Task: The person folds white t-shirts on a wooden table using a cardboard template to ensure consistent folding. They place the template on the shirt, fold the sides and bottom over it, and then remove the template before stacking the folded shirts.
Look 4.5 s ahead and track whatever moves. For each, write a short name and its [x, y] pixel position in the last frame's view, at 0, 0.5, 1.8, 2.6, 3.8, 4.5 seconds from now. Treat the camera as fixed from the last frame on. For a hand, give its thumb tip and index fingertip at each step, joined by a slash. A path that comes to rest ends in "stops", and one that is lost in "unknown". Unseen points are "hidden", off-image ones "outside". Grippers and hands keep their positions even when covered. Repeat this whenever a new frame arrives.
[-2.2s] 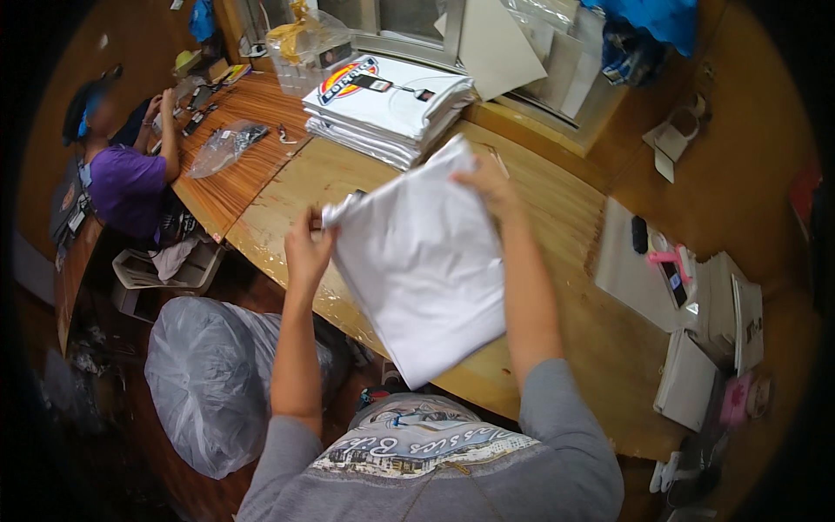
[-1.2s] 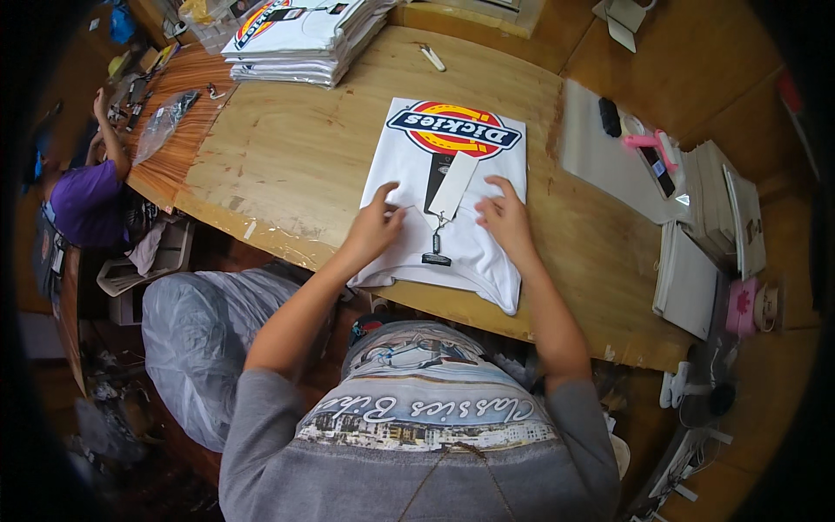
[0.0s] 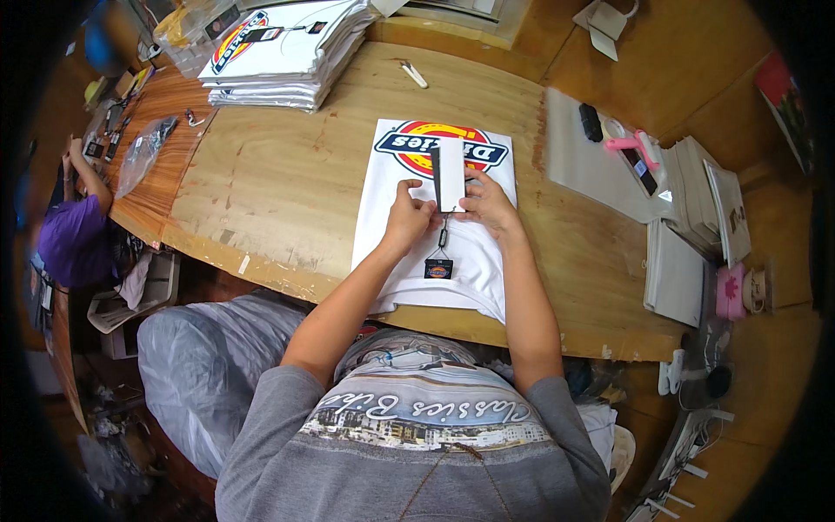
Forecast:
folded white Dickies shirt with tags: [436, 218] [436, 218] [435, 221] [462, 186] outside outside
white sleeveless Dickies shirt: hidden hidden hidden hidden [615, 426] [542, 463]
left hand: [431, 201]/[420, 185] [437, 160]/[448, 178] [367, 295]/[345, 255] [475, 319]/[465, 299] [236, 367]/[279, 465] [515, 503]/[504, 498]
right hand: [459, 200]/[463, 172] [444, 186]/[448, 169] [449, 329]/[436, 306] [504, 253]/[510, 230] [534, 323]/[544, 312] [458, 430]/[454, 434]

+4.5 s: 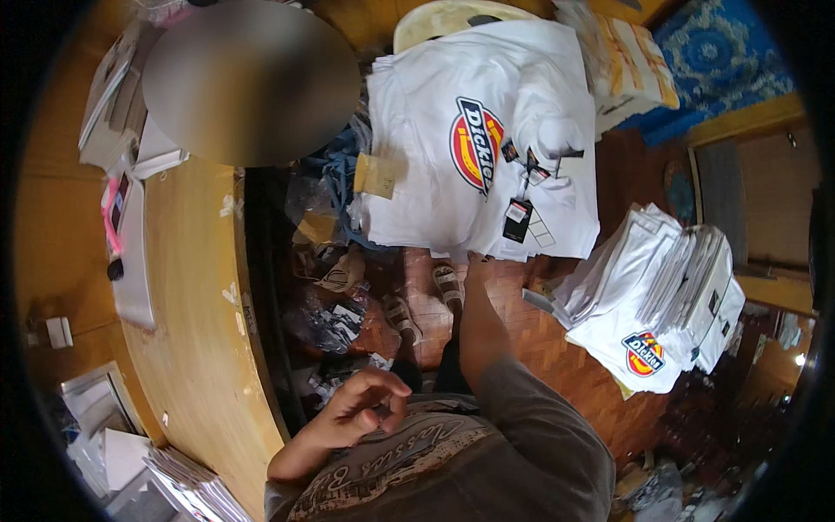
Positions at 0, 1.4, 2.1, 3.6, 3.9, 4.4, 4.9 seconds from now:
white sleeveless Dickies shirt: [480, 146] [708, 338] [586, 465] [552, 317] [416, 402] outside outside
left hand: [367, 422]/[404, 387] [570, 397]/[591, 375] [571, 432]/[582, 401] [369, 274]/[371, 254] [198, 454]/[188, 430] outside outside

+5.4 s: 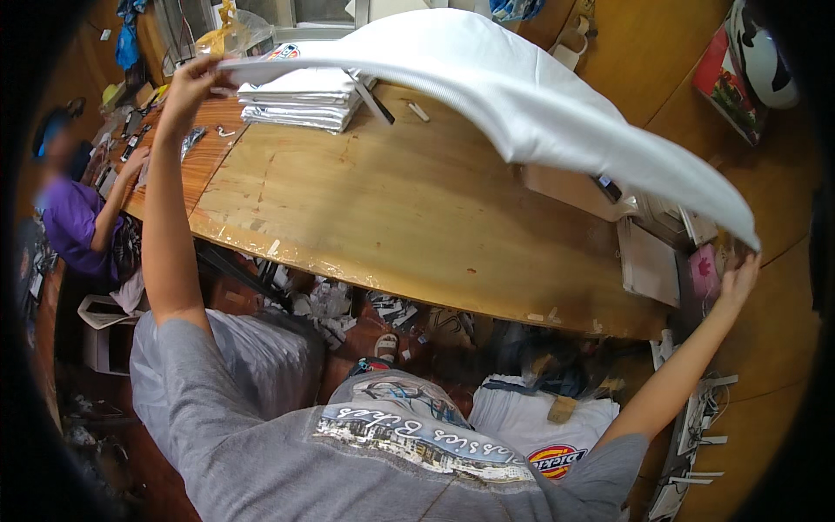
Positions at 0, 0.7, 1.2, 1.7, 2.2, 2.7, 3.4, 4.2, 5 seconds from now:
white sleeveless Dickies shirt: [502, 98] [445, 238] [450, 251] [447, 259] [439, 278] [437, 279] [424, 286] [436, 281] [434, 265]
left hand: [222, 72]/[232, 60] [283, 212]/[285, 205] [302, 201]/[296, 184] [316, 134]/[308, 134] [404, 161]/[399, 155] [448, 143]/[438, 142] [353, 148]/[347, 144] [345, 146]/[336, 131] [254, 235]/[234, 228]
right hand: [750, 243]/[752, 230] [613, 305]/[620, 292] unknown

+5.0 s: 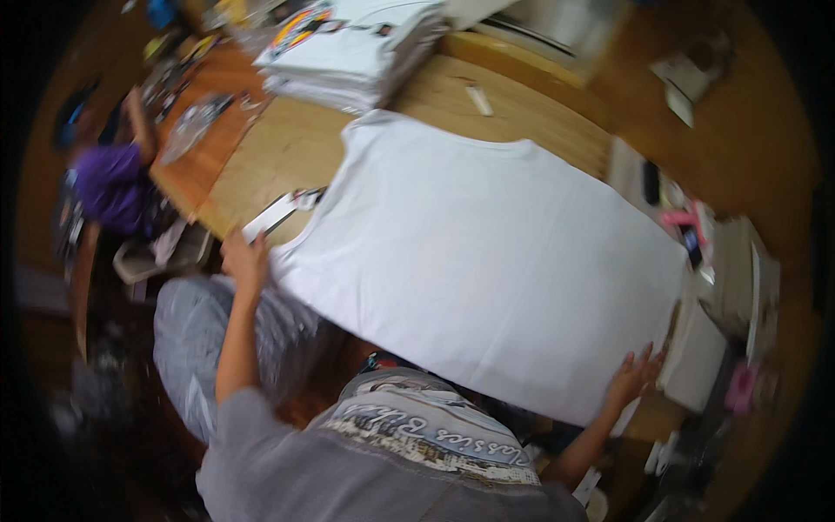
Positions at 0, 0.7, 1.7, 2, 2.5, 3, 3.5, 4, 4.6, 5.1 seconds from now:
white sleeveless Dickies shirt: [476, 268] [480, 252] [480, 252] [480, 252] [480, 252] [480, 252] [480, 252] [545, 268] [523, 287] [495, 287]
brown cardboard template: hidden [743, 269] [784, 234] [576, 264] [412, 256] [382, 248] [384, 246] [381, 257] stops
left hand: [262, 240]/[242, 230] [527, 347]/[545, 314] [558, 342]/[566, 307] [557, 294]/[558, 272] [340, 245]/[318, 219] [366, 286]/[355, 257] [367, 286]/[358, 257] [414, 260]/[391, 222] [426, 241]/[425, 208] [432, 281]/[458, 272]
right hand: [628, 342]/[646, 333] [741, 300]/[741, 300] [774, 254]/[775, 243] [583, 357]/[588, 336] [529, 267]/[543, 239] [499, 255]/[511, 226] [500, 254]/[510, 228] [542, 155]/[541, 138] [536, 217]/[537, 212] [617, 251]/[613, 240]

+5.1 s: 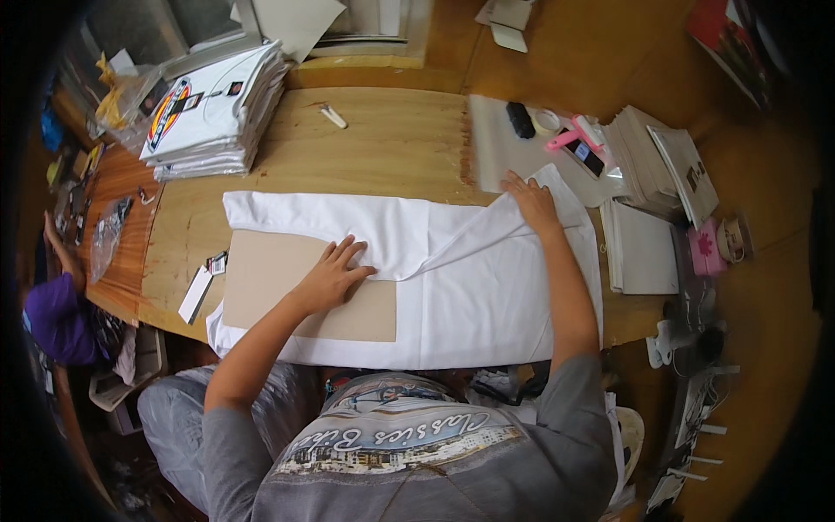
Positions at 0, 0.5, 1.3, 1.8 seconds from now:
white sleeveless Dickies shirt: [424, 277] [420, 285] [409, 271] [393, 266]
left hand: [352, 288]/[370, 271] [374, 283]/[374, 273] [360, 277]/[357, 266] [290, 313]/[279, 299]
right hand: [514, 194]/[507, 187] [602, 302]/[604, 288] [584, 266]/[593, 255] [409, 299]/[407, 275]

